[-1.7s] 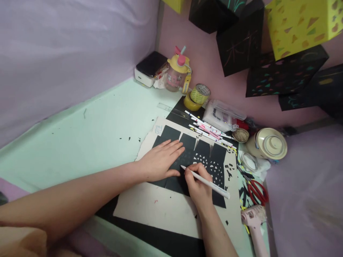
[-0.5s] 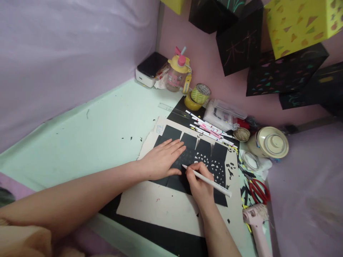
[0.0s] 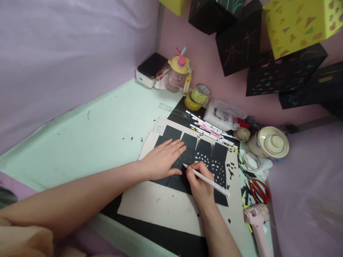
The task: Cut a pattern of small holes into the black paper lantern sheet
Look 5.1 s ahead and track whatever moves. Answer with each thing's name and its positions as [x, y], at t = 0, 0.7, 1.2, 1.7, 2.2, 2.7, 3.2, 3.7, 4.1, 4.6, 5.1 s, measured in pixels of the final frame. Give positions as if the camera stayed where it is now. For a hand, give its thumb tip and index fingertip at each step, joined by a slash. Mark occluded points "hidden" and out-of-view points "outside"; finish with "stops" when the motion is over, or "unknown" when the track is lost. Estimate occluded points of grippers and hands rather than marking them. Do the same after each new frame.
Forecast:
white pen: [206, 179] [207, 181] [220, 192] [219, 196] [219, 203] [225, 208] [225, 183] [212, 179] [210, 178] stops
right hand: [189, 168]/[190, 174] [189, 170]/[192, 178] [207, 170]/[208, 167] [209, 171]/[211, 169] [210, 175]/[212, 174] [207, 179]/[208, 177] [208, 168]/[206, 168] [195, 169]/[192, 171] [194, 168]/[191, 170] [192, 168]/[189, 169] [191, 169]/[190, 173]

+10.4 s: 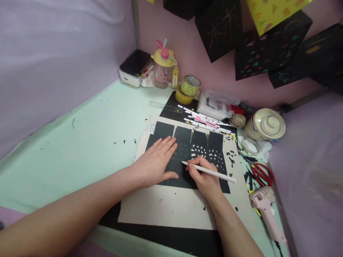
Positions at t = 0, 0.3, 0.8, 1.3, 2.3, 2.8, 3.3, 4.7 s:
white pen: [208, 171] [209, 172] [212, 171] [225, 176] [213, 167] stops
right hand: [190, 164]/[189, 168] [190, 164]/[189, 169] [194, 163]/[194, 168] [205, 161]/[205, 161] [197, 160]/[196, 166] stops

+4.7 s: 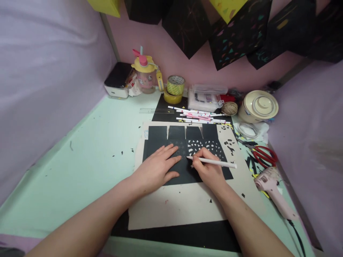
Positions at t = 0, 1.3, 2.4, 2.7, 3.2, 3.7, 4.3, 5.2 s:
white pen: [211, 161] [209, 162] [229, 167] [229, 169] [228, 170] [227, 174] [211, 164] [210, 163]
left hand: [178, 174]/[181, 158] [178, 174]/[181, 158] [178, 174]/[176, 150] [179, 176]/[174, 147] [179, 176]/[170, 143] [179, 174]/[170, 143] unknown
right hand: [194, 158]/[196, 163] [192, 159]/[193, 164] [208, 155]/[209, 160] [208, 156]/[209, 160] [207, 157]/[208, 161] [204, 161]/[205, 164] [194, 162]/[197, 167] [193, 161]/[195, 167]

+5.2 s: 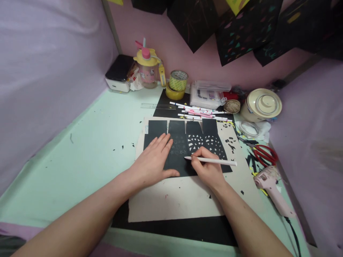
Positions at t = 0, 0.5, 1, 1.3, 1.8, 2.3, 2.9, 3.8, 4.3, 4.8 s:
white pen: [211, 160] [211, 160] [212, 160] [213, 159] [212, 160] [211, 161] [213, 160] [210, 161] [213, 160] [228, 171]
right hand: [193, 157]/[196, 163] [194, 157]/[196, 163] [195, 157]/[198, 163] [196, 158]/[200, 164] [194, 157]/[196, 163] [193, 158]/[196, 163] [195, 157]/[198, 163] [192, 159]/[194, 164] [195, 158]/[200, 164] [208, 157]/[208, 160]

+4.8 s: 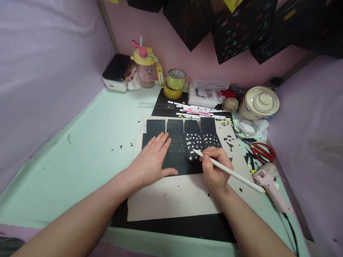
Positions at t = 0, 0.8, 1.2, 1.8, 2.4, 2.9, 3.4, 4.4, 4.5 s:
white pen: [226, 169] [210, 171] [204, 166] [205, 166] [204, 165] [208, 167] [203, 167] [206, 167] [206, 167]
right hand: [206, 156]/[206, 159] [191, 159]/[195, 161] [189, 157]/[192, 163] [188, 158]/[192, 165] [188, 156]/[191, 163] [190, 158]/[195, 165] [187, 158]/[190, 164] [189, 157]/[194, 164] [189, 157]/[194, 164]

